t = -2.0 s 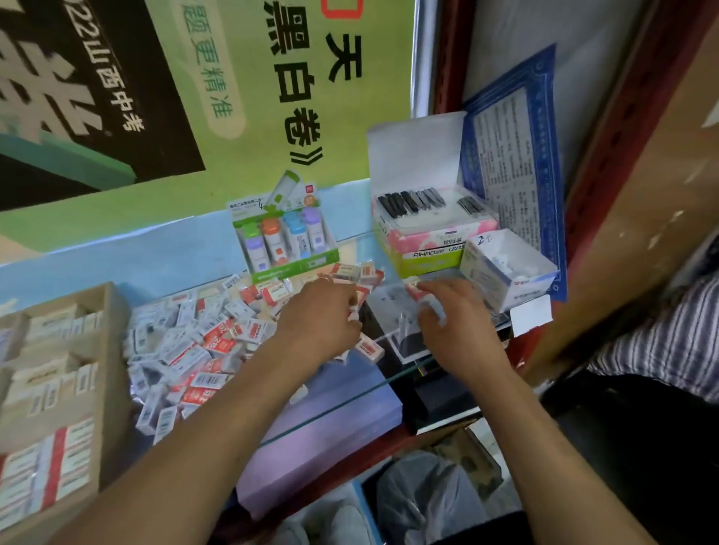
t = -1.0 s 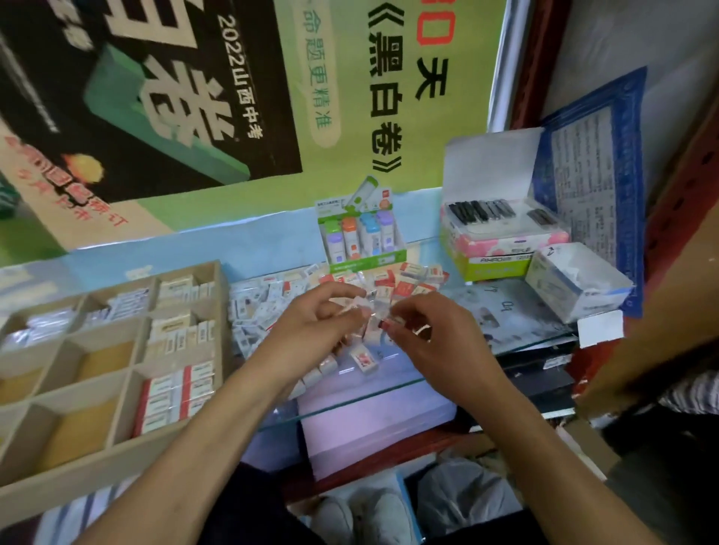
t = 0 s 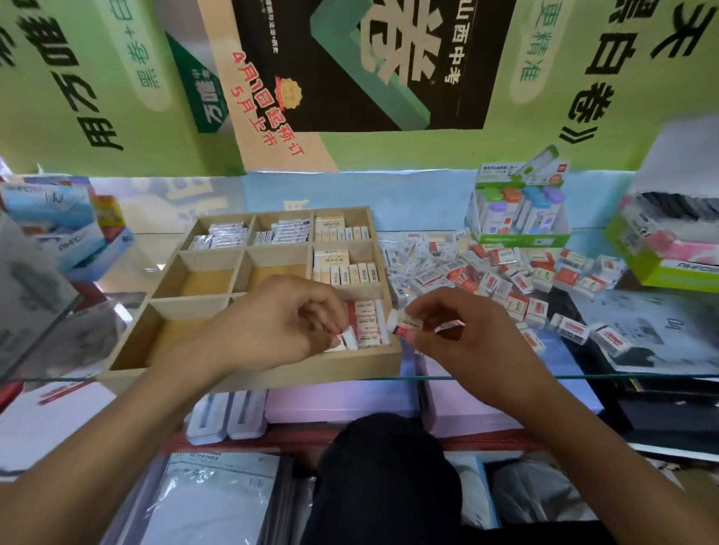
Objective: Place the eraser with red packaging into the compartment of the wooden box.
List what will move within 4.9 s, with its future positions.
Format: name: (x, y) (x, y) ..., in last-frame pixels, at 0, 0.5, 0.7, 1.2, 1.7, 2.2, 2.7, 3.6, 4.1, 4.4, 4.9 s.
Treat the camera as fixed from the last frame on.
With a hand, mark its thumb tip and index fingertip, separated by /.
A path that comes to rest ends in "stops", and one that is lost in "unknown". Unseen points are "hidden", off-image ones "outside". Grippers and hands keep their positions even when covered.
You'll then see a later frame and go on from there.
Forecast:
red and white eraser: (343, 338) (322, 347) (328, 344) (326, 341) hidden hidden hidden hidden hidden hidden hidden
red and white eraser: (403, 325) (403, 317) (407, 309) (371, 297) (378, 339) (368, 340) stops
red and white eraser: hidden hidden hidden hidden hidden hidden hidden (642, 266) (642, 266) (641, 271) (632, 277)
left hand: (331, 339)/(346, 330) (306, 334)/(344, 342) (311, 334)/(344, 341) (364, 296)/(380, 273) (377, 344)/(387, 332) (369, 345)/(377, 344) (469, 314)/(484, 309) (581, 301)/(592, 283) (597, 299)/(574, 297) (594, 297)/(576, 300) (606, 279)/(605, 270)
right hand: (404, 331)/(406, 314) (397, 330)/(382, 297) (402, 323)/(395, 299) (393, 316)/(391, 301) (422, 313)/(422, 306) (418, 331)/(416, 325) (500, 317)/(496, 307) (648, 307)/(634, 286) (656, 317)/(633, 294) (637, 293)/(629, 261) (636, 301)/(604, 276)

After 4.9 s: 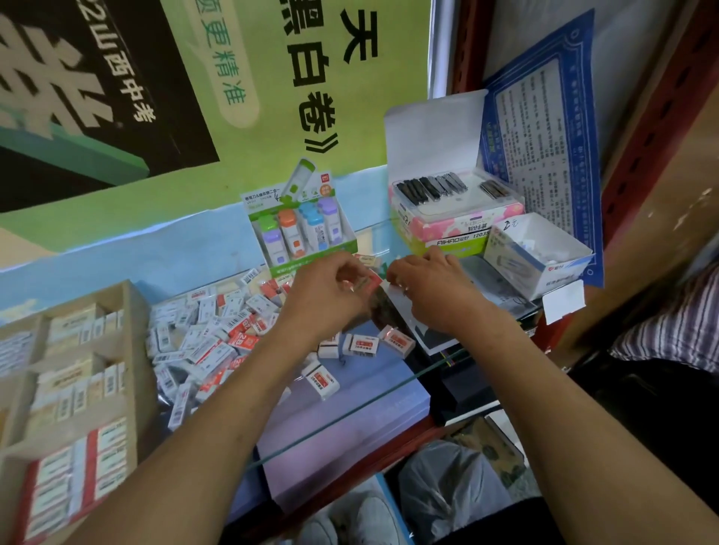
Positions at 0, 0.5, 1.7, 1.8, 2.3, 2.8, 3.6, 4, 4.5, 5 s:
red and white eraser: (363, 284) (295, 290) (78, 441) (80, 443) (96, 435) (102, 431) stops
red and white eraser: (390, 278) (329, 288) (125, 402) (123, 411) (120, 466) (135, 488) (61, 459) outside outside (24, 467)
left hand: (375, 284)/(371, 276) (294, 308)/(299, 272) (75, 436)/(77, 441) (83, 449)/(74, 445) (90, 449)/(75, 453) (89, 450)/(80, 450) (45, 478)/(52, 441) (14, 490)/outside (4, 487)/outside (28, 465)/(25, 439)
right hand: (416, 289)/(388, 273) (325, 294)/(328, 274) (143, 400)/(146, 374) (143, 396)/(142, 377) (132, 420)/(122, 399) (149, 506)/(152, 461) (124, 422)/(125, 427) (82, 434)/(81, 433) (90, 437)/(74, 440) (102, 448)/(85, 447)

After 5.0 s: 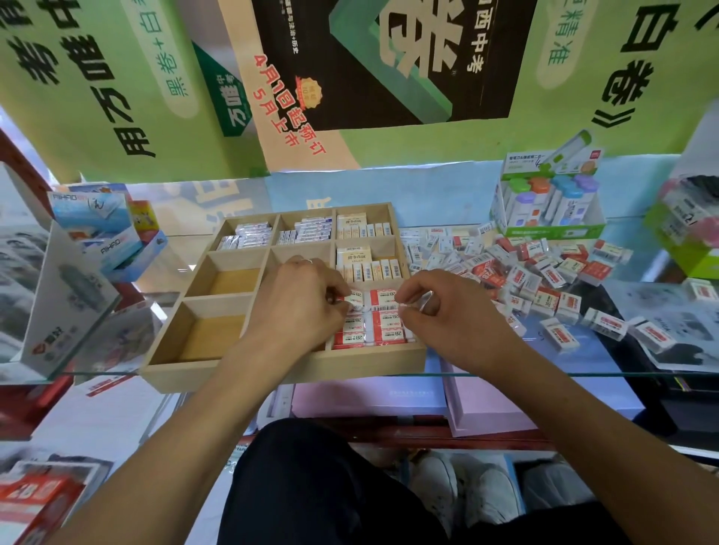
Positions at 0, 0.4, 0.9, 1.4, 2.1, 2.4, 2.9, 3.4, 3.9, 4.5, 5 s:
red and white eraser: hidden hidden hidden hidden (617, 262) (589, 256) (533, 261) (365, 290) (394, 314) (385, 310) (353, 305)
red and white eraser: hidden hidden hidden (640, 248) (658, 249) (617, 252) (572, 263) (444, 293) (447, 304) (442, 308) (392, 314)
left hand: (352, 299)/(350, 282) (350, 297)/(353, 291) (480, 290)/(499, 281) (608, 286)/(611, 275) (619, 272)/(637, 247) (594, 266)/(611, 242) (532, 273)/(558, 225) (381, 302)/(376, 275) (392, 321)/(425, 292) (384, 323)/(391, 314) (341, 318)/(354, 311)
right hand: (402, 307)/(396, 302) (404, 319)/(396, 311) (555, 292)/(553, 287) (679, 314)/(672, 311) (671, 272)/(656, 250) (613, 261)/(603, 248) (563, 272)/(559, 257) (451, 301)/(444, 284) (452, 313)/(445, 298) (447, 319)/(437, 302) (402, 326)/(391, 315)

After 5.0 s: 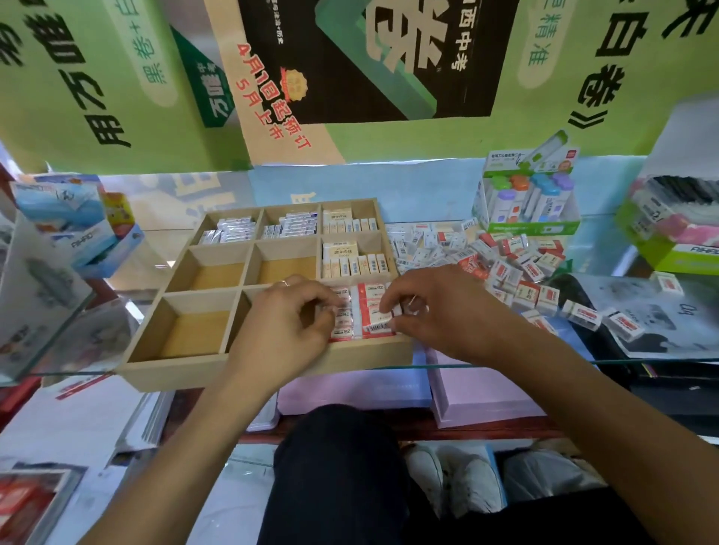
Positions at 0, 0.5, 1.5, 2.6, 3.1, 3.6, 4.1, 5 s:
red and white eraser: hidden hidden hidden hidden (572, 261) (577, 255) (509, 234) (335, 300)
red and white eraser: hidden hidden hidden hidden hidden hidden (549, 254) (424, 292)
left hand: (329, 312)/(342, 305) (333, 313)/(345, 304) (354, 306)/(355, 307) (520, 271)/(531, 268) (577, 272)/(570, 257) (591, 270)/(583, 250) (535, 239)/(521, 226) (340, 290)/(335, 288)
right hand: (390, 320)/(379, 309) (393, 305)/(372, 312) (412, 308)/(393, 297) (593, 284)/(586, 276) (647, 298)/(636, 293) (630, 279)/(618, 270) (561, 257)/(557, 251) (417, 289)/(430, 272)

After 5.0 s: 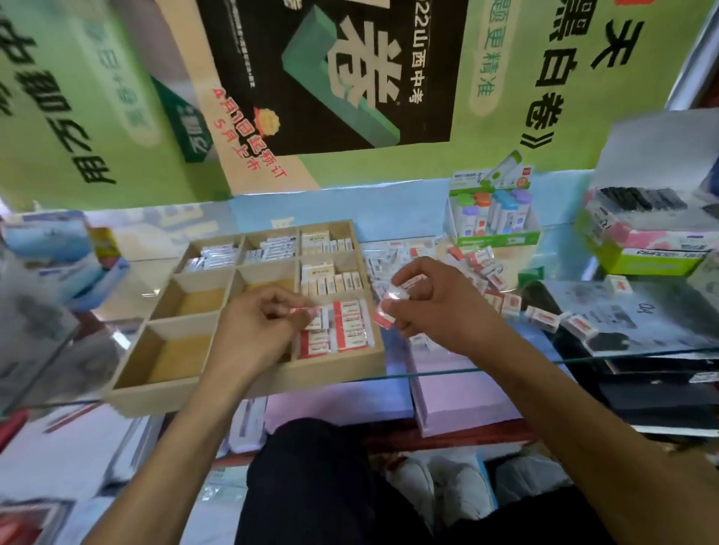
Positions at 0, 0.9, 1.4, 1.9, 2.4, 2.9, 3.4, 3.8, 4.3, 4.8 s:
red and white eraser: (309, 318) (314, 327) (315, 328) (312, 327) (312, 342) (318, 333) stops
red and white eraser: (390, 306) (385, 311) (345, 323) (336, 331) (338, 335) (345, 336) (348, 337) (351, 336) (347, 329) (347, 329)
left hand: (313, 308)/(308, 307) (322, 334)/(323, 304) (319, 331)/(321, 317) (286, 327)/(301, 317) (293, 340)/(313, 333) (326, 341)/(333, 325) (333, 343)/(340, 333) (322, 343)/(329, 337) (308, 341)/(317, 333) (301, 328)/(309, 323)
right hand: (383, 303)/(395, 287) (379, 304)/(384, 294) (348, 313)/(351, 311) (318, 327)/(326, 336) (322, 332)/(330, 333) (352, 333)/(331, 338) (358, 325)/(333, 332) (360, 324)/(341, 328) (348, 348)/(347, 352) (357, 347)/(359, 343)

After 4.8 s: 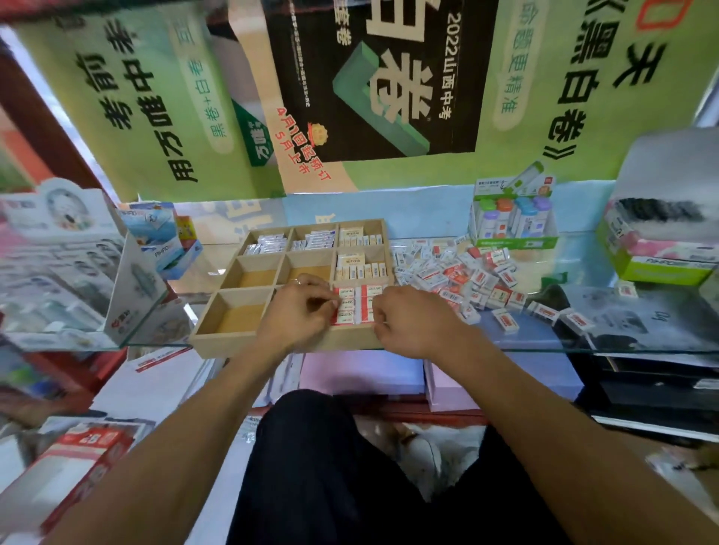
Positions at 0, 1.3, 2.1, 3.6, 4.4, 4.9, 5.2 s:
red and white eraser: hidden (452, 294) (479, 251) (491, 254) (311, 278) (290, 297) (287, 294)
red and white eraser: hidden hidden (513, 273) (492, 240) (356, 280) (315, 279) (309, 279)
left hand: (334, 302)/(340, 299) (458, 305)/(471, 292) (484, 259)/(480, 249) (492, 269)/(499, 237) (308, 282)/(318, 271) (286, 298)/(285, 294) (295, 296)/(297, 279)
right hand: (377, 319)/(379, 317) (527, 262)/(515, 253) (512, 278)/(510, 263) (509, 261)/(495, 255) (359, 278)/(358, 268) (314, 276)/(315, 262) (308, 281)/(310, 264)

